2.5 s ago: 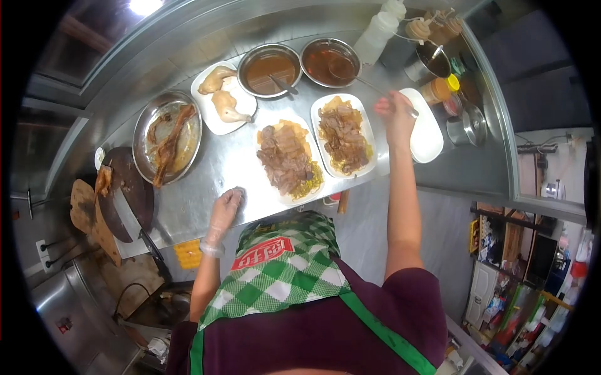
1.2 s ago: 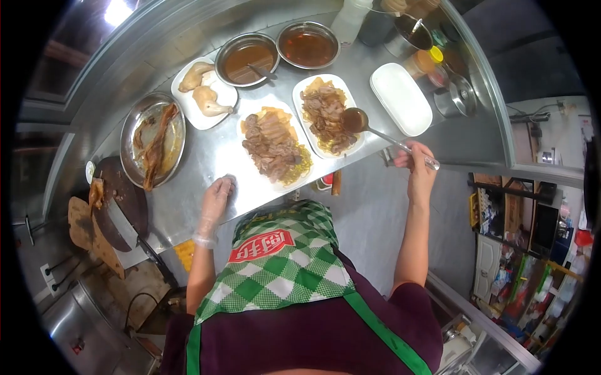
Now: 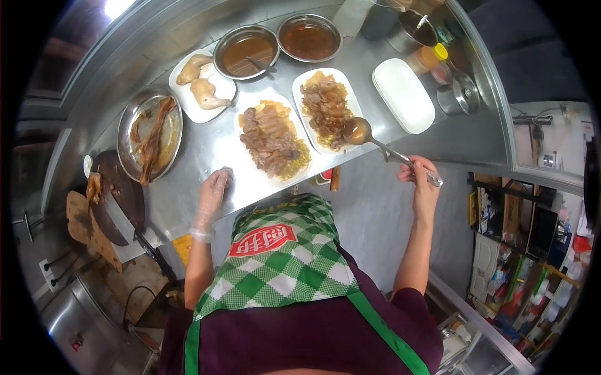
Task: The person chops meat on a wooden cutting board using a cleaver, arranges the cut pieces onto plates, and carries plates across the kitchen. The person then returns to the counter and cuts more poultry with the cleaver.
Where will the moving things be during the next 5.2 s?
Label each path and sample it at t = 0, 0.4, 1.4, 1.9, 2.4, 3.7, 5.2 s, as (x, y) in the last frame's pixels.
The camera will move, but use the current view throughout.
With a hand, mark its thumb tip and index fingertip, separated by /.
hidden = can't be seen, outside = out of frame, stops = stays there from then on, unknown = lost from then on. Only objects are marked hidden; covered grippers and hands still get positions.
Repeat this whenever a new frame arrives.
long-handled metal ladle: (383, 146) (380, 150) (332, 41) (340, 46) (366, 93) (370, 96) (357, 122)
left hand: (225, 173)/(230, 173) (226, 174)/(230, 175) (207, 192)/(214, 192) (208, 189)/(215, 189) (209, 185)/(216, 186) stops
right hand: (417, 160)/(410, 157) (412, 167)/(405, 163) (344, 48)/(341, 46) (369, 44)/(362, 46) (408, 97)/(398, 98) (408, 105)/(399, 104) (384, 136)/(377, 134)

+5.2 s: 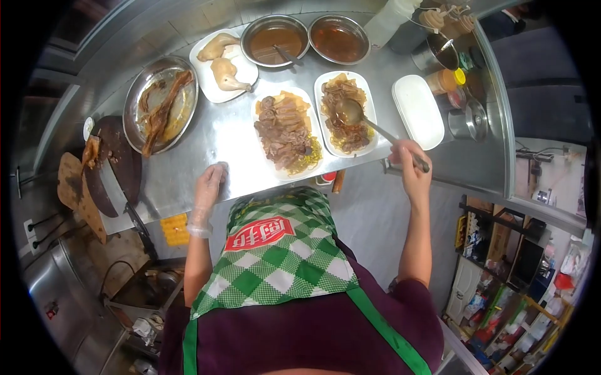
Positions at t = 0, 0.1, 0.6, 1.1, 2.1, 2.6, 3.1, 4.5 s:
long-handled metal ladle: (378, 129) (381, 137) (385, 68) (365, 56) (344, 150) (332, 149) (328, 142) (339, 132)
left hand: (219, 168)/(225, 169) (221, 166)/(226, 167) (242, 175)/(248, 174) (272, 176)/(277, 183) (197, 167)/(210, 165) (196, 169)/(208, 168) stops
right hand: (402, 147)/(395, 144) (405, 157)/(399, 153) (416, 86)/(408, 82) (390, 61)/(382, 61) (392, 161)/(383, 159) (372, 164)/(364, 159) (366, 152)/(359, 148) (376, 144)/(368, 141)

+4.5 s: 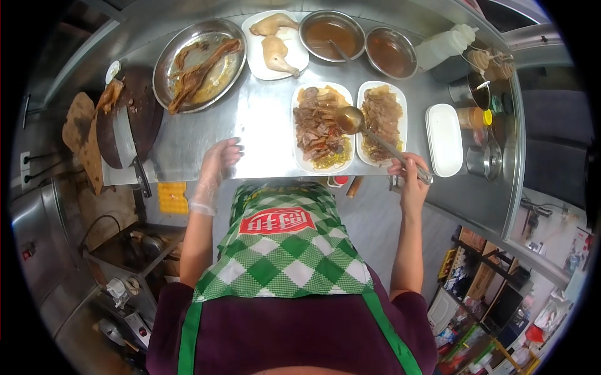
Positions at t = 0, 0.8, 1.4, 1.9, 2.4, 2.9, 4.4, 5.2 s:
long-handled metal ladle: (378, 140) (352, 120) (363, 144) (418, 68) (418, 71) (407, 71) (361, 160) (348, 115)
right hand: (410, 159)/(403, 155) (382, 145)/(375, 139) (397, 165)/(390, 160) (431, 83)/(428, 80) (445, 85)/(438, 84) (426, 76)/(420, 76) (397, 173)/(390, 170) (383, 130)/(375, 127)

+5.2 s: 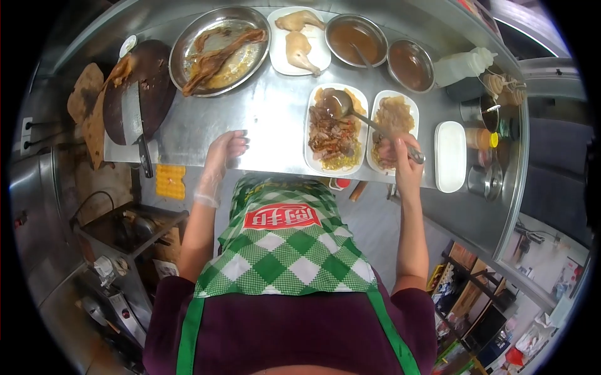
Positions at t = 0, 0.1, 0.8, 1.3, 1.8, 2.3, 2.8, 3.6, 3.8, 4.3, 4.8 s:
long-handled metal ladle: (366, 121) (366, 110) (367, 114) (386, 157) (385, 149) (401, 133) (429, 79) (399, 118) (390, 115) (391, 114) (385, 136)
right hand: (399, 139)/(391, 136) (396, 127)/(389, 124) (394, 132)/(387, 128) (415, 182)/(409, 176) (405, 176)/(399, 169) (441, 156)/(432, 151) (439, 92)/(434, 89) (433, 134)/(425, 131) (412, 132)/(406, 127) (413, 134)/(407, 130) (401, 167)/(399, 162)

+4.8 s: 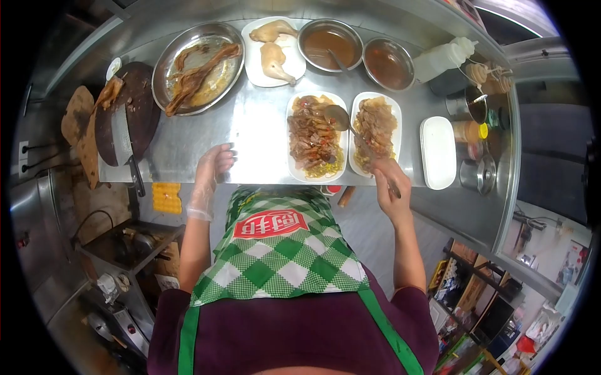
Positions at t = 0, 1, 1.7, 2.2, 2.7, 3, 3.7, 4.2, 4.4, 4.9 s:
long-handled metal ladle: (360, 140) (395, 118) (416, 82) (383, 133) (343, 157) (342, 154) (406, 81) (383, 73) stops
left hand: (217, 148)/(229, 150) (220, 149)/(232, 152) (213, 156)/(223, 156) (224, 142)/(234, 145) (240, 139)/(247, 145) (247, 136)/(253, 143) (241, 132)/(250, 136) (268, 128)/(273, 133) (282, 124)/(286, 133) (283, 115)/(290, 130)
right hand: (378, 170)/(376, 166) (428, 143)/(419, 138) (438, 93)/(434, 91) (423, 156)/(417, 151) (378, 191)/(381, 183) (384, 181)/(385, 175) (430, 100)/(425, 95) (416, 165)/(411, 163) (398, 174)/(394, 172) (396, 171)/(392, 168)

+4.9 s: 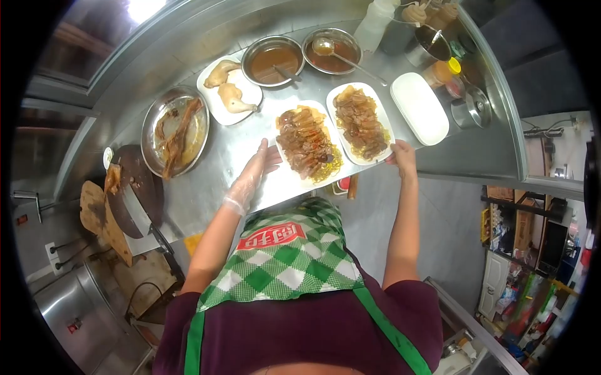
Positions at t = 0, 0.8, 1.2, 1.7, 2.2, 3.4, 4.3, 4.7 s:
stack of empty white plates: (419, 109) (411, 109) (415, 124) (429, 143) (393, 289) (316, 372) outside outside
left hand: (264, 139)/(279, 150) (263, 132)/(278, 142) (267, 137)/(284, 150) (221, 156)/(245, 160) (246, 152)/(266, 162) (336, 283)/(335, 286) (355, 355)/(351, 355) (368, 341)/(368, 346)
right hand: (392, 144)/(388, 143) (430, 138)/(427, 138) (431, 151)/(428, 148) (439, 172)/(437, 168) (385, 312)/(389, 304) (289, 364)/(298, 373) outside outside

